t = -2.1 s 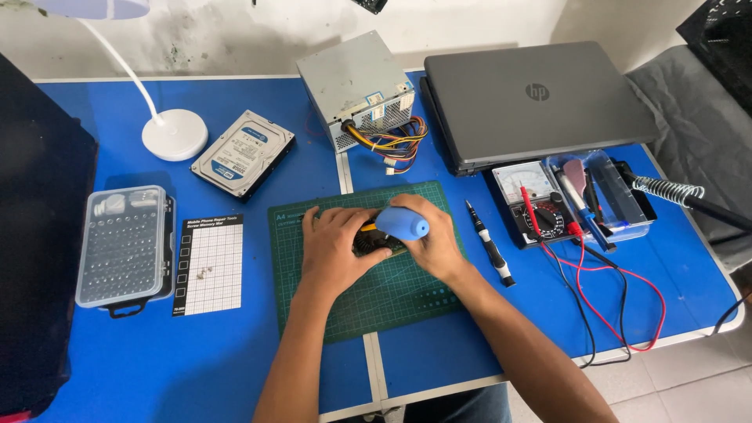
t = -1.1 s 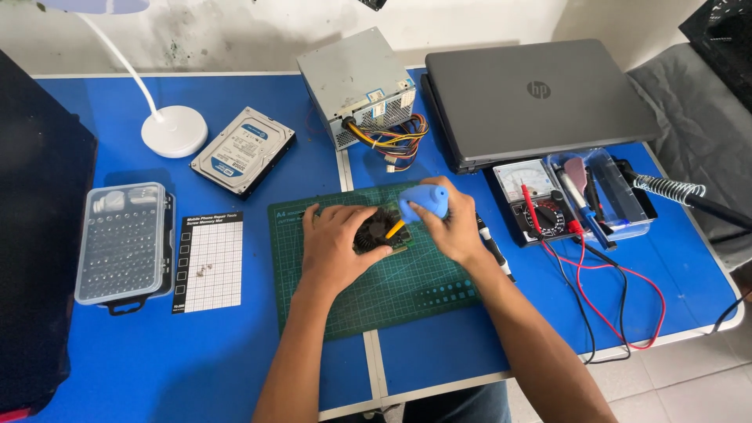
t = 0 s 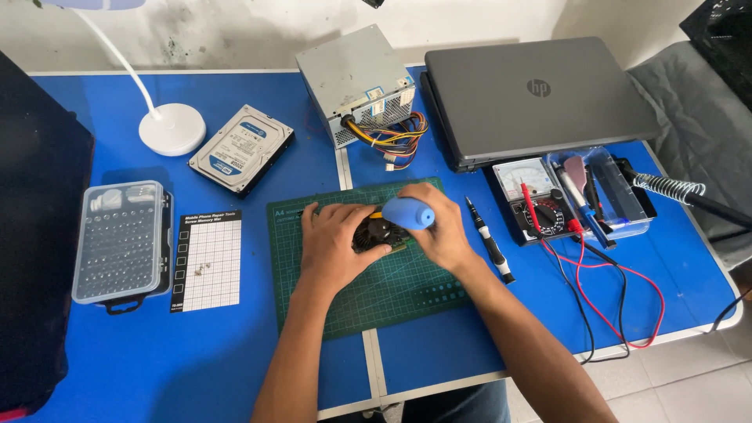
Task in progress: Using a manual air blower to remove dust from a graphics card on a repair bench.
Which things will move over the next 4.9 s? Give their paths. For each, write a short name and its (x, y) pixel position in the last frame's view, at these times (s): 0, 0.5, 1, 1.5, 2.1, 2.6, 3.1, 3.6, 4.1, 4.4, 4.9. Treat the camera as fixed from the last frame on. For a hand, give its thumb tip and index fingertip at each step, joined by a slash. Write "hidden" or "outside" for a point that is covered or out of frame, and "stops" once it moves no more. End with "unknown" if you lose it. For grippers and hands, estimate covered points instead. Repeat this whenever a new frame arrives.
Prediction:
blue rubber air blower with yellow nozzle: (407, 213) (422, 202) (410, 211) (421, 205) (406, 213) (418, 204) (410, 213) (406, 212) (420, 202) (409, 211) (425, 200)
right hand: (395, 218)/(399, 192) (406, 210)/(420, 183) (400, 215)/(404, 196) (406, 210)/(417, 187) (389, 225)/(399, 195) (403, 207)/(410, 185) (393, 227)/(402, 194) (394, 218)/(399, 187) (409, 206)/(413, 188) (395, 220)/(401, 195) (409, 205)/(421, 181)

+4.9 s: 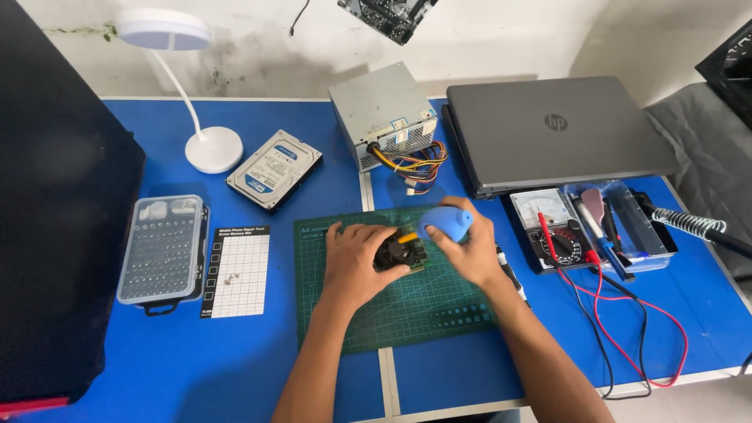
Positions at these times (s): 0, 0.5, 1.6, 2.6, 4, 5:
blue rubber air blower with yellow nozzle: (443, 224) (425, 237) (364, 210) (375, 223) (379, 228) (322, 230)
left hand: (405, 268)/(394, 230) (410, 268)/(396, 223) (369, 225)/(355, 207) (382, 239)/(367, 223) (384, 240)/(368, 236) (358, 214)/(335, 212)
right hand: (428, 228)/(439, 206) (406, 254)/(417, 217) (393, 281)/(393, 225) stops

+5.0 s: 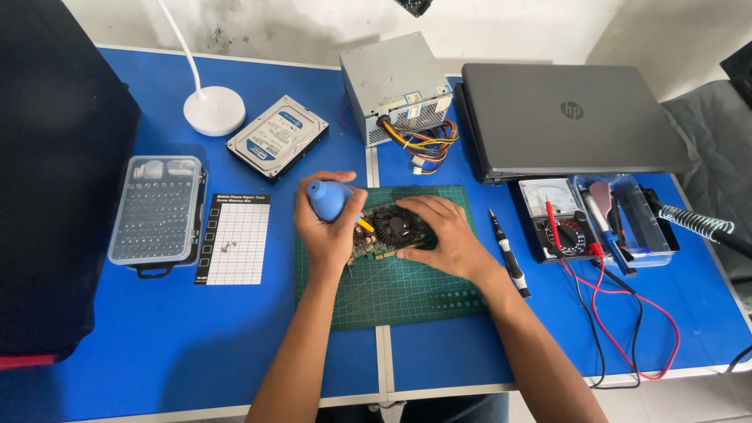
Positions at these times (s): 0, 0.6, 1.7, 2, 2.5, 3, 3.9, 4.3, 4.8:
blue rubber air blower with yellow nozzle: (329, 201) (331, 207) (345, 206) (347, 207) (353, 209) (363, 210) (329, 212) (301, 203) (278, 204)
left hand: (368, 187)/(344, 183) (364, 201)/(331, 197) (378, 197)/(352, 192) (374, 197)/(357, 194) (384, 198)/(364, 191) (393, 206)/(376, 191) (366, 197)/(344, 199) (330, 181)/(311, 189) (285, 178)/(283, 196)

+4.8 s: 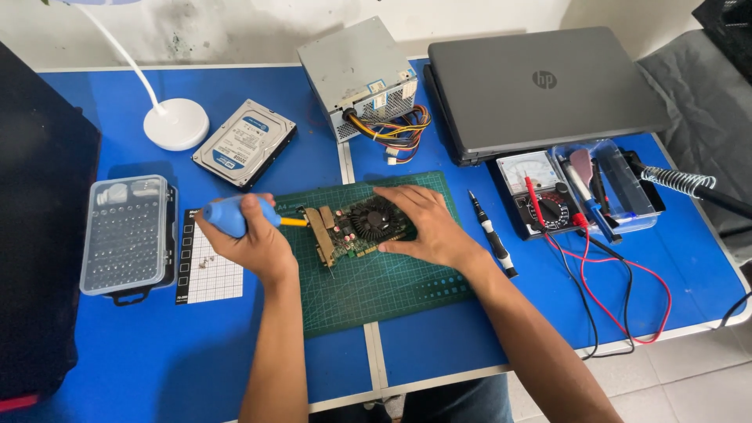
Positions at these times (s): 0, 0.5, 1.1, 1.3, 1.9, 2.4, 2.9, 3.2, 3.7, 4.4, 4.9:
blue rubber air blower with yellow nozzle: (241, 216) (230, 216) (266, 207) (279, 208) (317, 213) (328, 212) (341, 216) (366, 216) (376, 201) (446, 203) (522, 188)
left hand: (243, 189)/(246, 208) (217, 198)/(215, 203) (265, 187)/(250, 189) (288, 188)/(265, 187) (330, 193)/(319, 189) (339, 198)/(332, 191) (346, 207)/(340, 191) (383, 214)/(365, 189) (387, 212)/(351, 184) (444, 213)/(408, 173) (507, 216)/(477, 181)
right hand: (377, 250)/(374, 191) (377, 250)/(374, 191) (376, 249)/(373, 190) (376, 248)/(373, 191) (375, 249)/(373, 192) (378, 244)/(374, 194) (369, 251)/(373, 190) (369, 241)/(370, 202) (393, 220)/(403, 183) (475, 229)/(462, 223) (545, 221)/(530, 219)

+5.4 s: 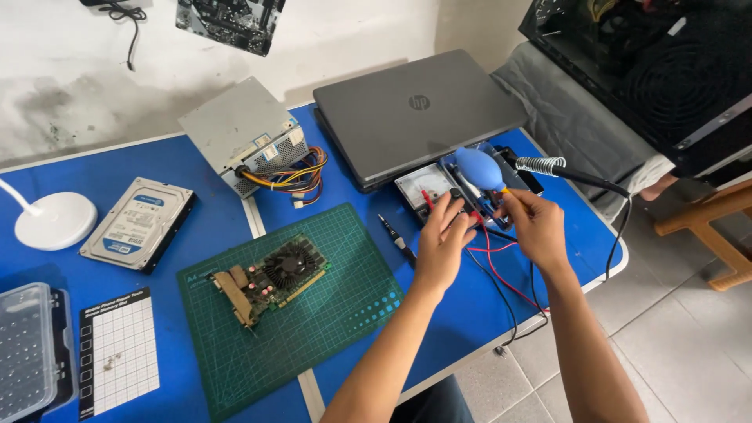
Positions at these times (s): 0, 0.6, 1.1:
left hand: (465, 216)/(448, 193) (508, 198)/(487, 190) (504, 196)/(483, 193)

